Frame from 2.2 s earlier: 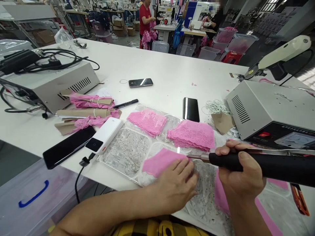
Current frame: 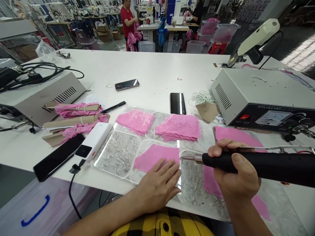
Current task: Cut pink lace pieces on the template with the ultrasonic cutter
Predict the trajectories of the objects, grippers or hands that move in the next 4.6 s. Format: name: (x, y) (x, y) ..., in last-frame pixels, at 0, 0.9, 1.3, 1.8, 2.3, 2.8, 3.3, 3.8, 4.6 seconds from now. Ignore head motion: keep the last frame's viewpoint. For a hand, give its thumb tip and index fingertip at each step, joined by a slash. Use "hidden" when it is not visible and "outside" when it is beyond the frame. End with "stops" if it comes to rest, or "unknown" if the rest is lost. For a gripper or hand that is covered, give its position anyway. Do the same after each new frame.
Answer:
black ultrasonic cutter handpiece: (263, 166) (258, 165) (260, 174) (263, 173) outside outside outside outside outside
left hand: (181, 189)/(182, 171) (178, 192)/(181, 176) (178, 200)/(181, 186) (178, 199)/(181, 186) (199, 194)/(202, 186) (217, 187)/(217, 175) (215, 187)/(215, 172) (216, 188)/(215, 172) (217, 201)/(215, 185)
right hand: (232, 154)/(229, 149) (225, 154)/(225, 151) (237, 165)/(230, 158) (232, 163)/(228, 159) (308, 174)/(299, 164) (289, 163)/(282, 155) (280, 158)/(275, 151) (279, 158)/(273, 152) (285, 162)/(278, 158)

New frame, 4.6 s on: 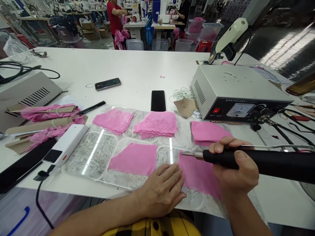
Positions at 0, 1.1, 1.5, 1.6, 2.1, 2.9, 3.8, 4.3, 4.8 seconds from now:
black ultrasonic cutter handpiece: (262, 163) (257, 167) (270, 169) (289, 173) (287, 172) outside outside outside outside
left hand: (186, 194)/(185, 179) (185, 198)/(184, 183) (184, 195)/(184, 182) (184, 188)/(185, 175) (186, 177)/(186, 159) (183, 175)/(185, 159) (183, 173)/(185, 159) (181, 172)/(184, 158) (180, 172)/(184, 158)
right hand: (233, 152)/(230, 148) (232, 160)/(227, 155) (243, 160)/(238, 154) (262, 162)/(256, 155) (250, 158)/(249, 153) (281, 167)/(274, 160) (298, 175)/(290, 168) (286, 170)/(284, 166) (314, 192)/(306, 182)

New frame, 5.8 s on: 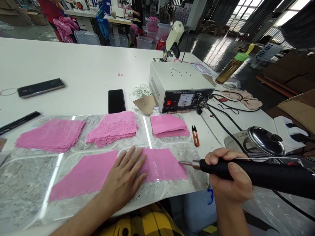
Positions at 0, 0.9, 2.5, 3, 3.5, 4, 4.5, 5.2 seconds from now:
black ultrasonic cutter handpiece: (258, 174) (271, 185) (193, 164) (193, 164) (193, 164) hidden hidden hidden
pink lace piece with mesh backing: (86, 175) (86, 175) (86, 175) (86, 175) (86, 175) (86, 175) (74, 198) (66, 172)
pink lace piece with mesh backing: (159, 165) (159, 165) (159, 165) (158, 179) (104, 173) (95, 178) (92, 180) (77, 161)
left hand: (143, 172)/(146, 156) (143, 172)/(148, 155) (163, 157)/(166, 158) (172, 170)/(168, 171) (76, 181)/(79, 181) (61, 195)/(68, 196) (53, 206)/(65, 201) (39, 156)/(43, 158)
right hand: (230, 164)/(226, 160) (247, 176)/(241, 170) unknown

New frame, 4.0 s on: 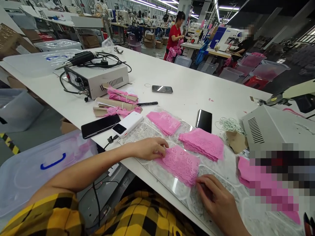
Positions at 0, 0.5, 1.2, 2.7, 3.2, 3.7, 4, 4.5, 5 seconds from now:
pink lace piece with mesh backing: (165, 165) (174, 166) (178, 148) (200, 139) hidden hidden hidden hidden hidden
pink lace piece with mesh backing: (179, 164) (178, 163) (181, 145) (201, 137) hidden hidden hidden hidden hidden
thin pink lace piece: hidden hidden hidden hidden (203, 141) (179, 163) stops
left hand: (162, 157)/(163, 160) (159, 159)/(161, 162) (166, 127)/(165, 129) (189, 135)/(189, 139) (184, 138)/(185, 141) (172, 146)/(173, 149) (185, 138)/(185, 140) (184, 137)/(185, 139) (182, 137)/(184, 140)
right hand: (197, 184)/(195, 182) (196, 186)/(192, 186) (198, 149)/(201, 158) (210, 146)/(207, 146) (215, 152)/(208, 149) (199, 160)/(195, 158) (199, 143)/(196, 142) stops

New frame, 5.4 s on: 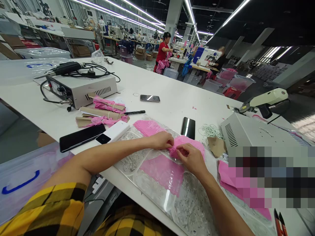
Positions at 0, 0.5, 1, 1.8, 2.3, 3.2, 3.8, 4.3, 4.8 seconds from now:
thin pink lace piece: (177, 147) (177, 148) (177, 148) (182, 148) (199, 149) (224, 207) (228, 215) stops
left hand: (170, 146)/(172, 148) (170, 149)/(172, 149) (170, 148)/(172, 148) (176, 143)/(178, 144) (197, 151)/(191, 145) (195, 205)/(200, 207) (228, 174)/(228, 176) (231, 178)/(228, 172) (237, 174)/(234, 169)
right hand: (177, 150)/(176, 150) (178, 149)/(178, 152) (179, 148)/(180, 152) (183, 145)/(184, 150) (199, 136)/(199, 141) (236, 226)/(236, 232) (253, 224)/(251, 230) (260, 219)/(256, 224) (260, 207)/(252, 200)

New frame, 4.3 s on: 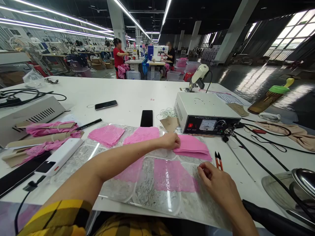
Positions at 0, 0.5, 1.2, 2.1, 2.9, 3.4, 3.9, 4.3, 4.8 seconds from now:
plain pink mesh piece: (190, 143) (190, 143) (168, 165) (164, 175) (165, 175) (164, 172) (157, 179) stops
plain pink mesh piece: (190, 142) (191, 142) (174, 164) (172, 176) (172, 176) (169, 173) (165, 172) (133, 162) (136, 175)
left hand: (183, 147)/(182, 143) (184, 142)/(184, 139) (163, 168)/(163, 171) (158, 185)/(159, 187) (157, 185)/(157, 191) (156, 183)/(159, 188) (154, 181)/(156, 184) (142, 150)/(139, 164) (132, 166)/(132, 169)
right hand: (199, 168)/(200, 173) (197, 159)/(194, 157) (187, 176)/(183, 176) (185, 191)/(179, 189) (185, 193)/(177, 188) (169, 190)/(166, 184) (177, 176)/(172, 173) (133, 173)/(124, 174) (150, 170)/(151, 174)

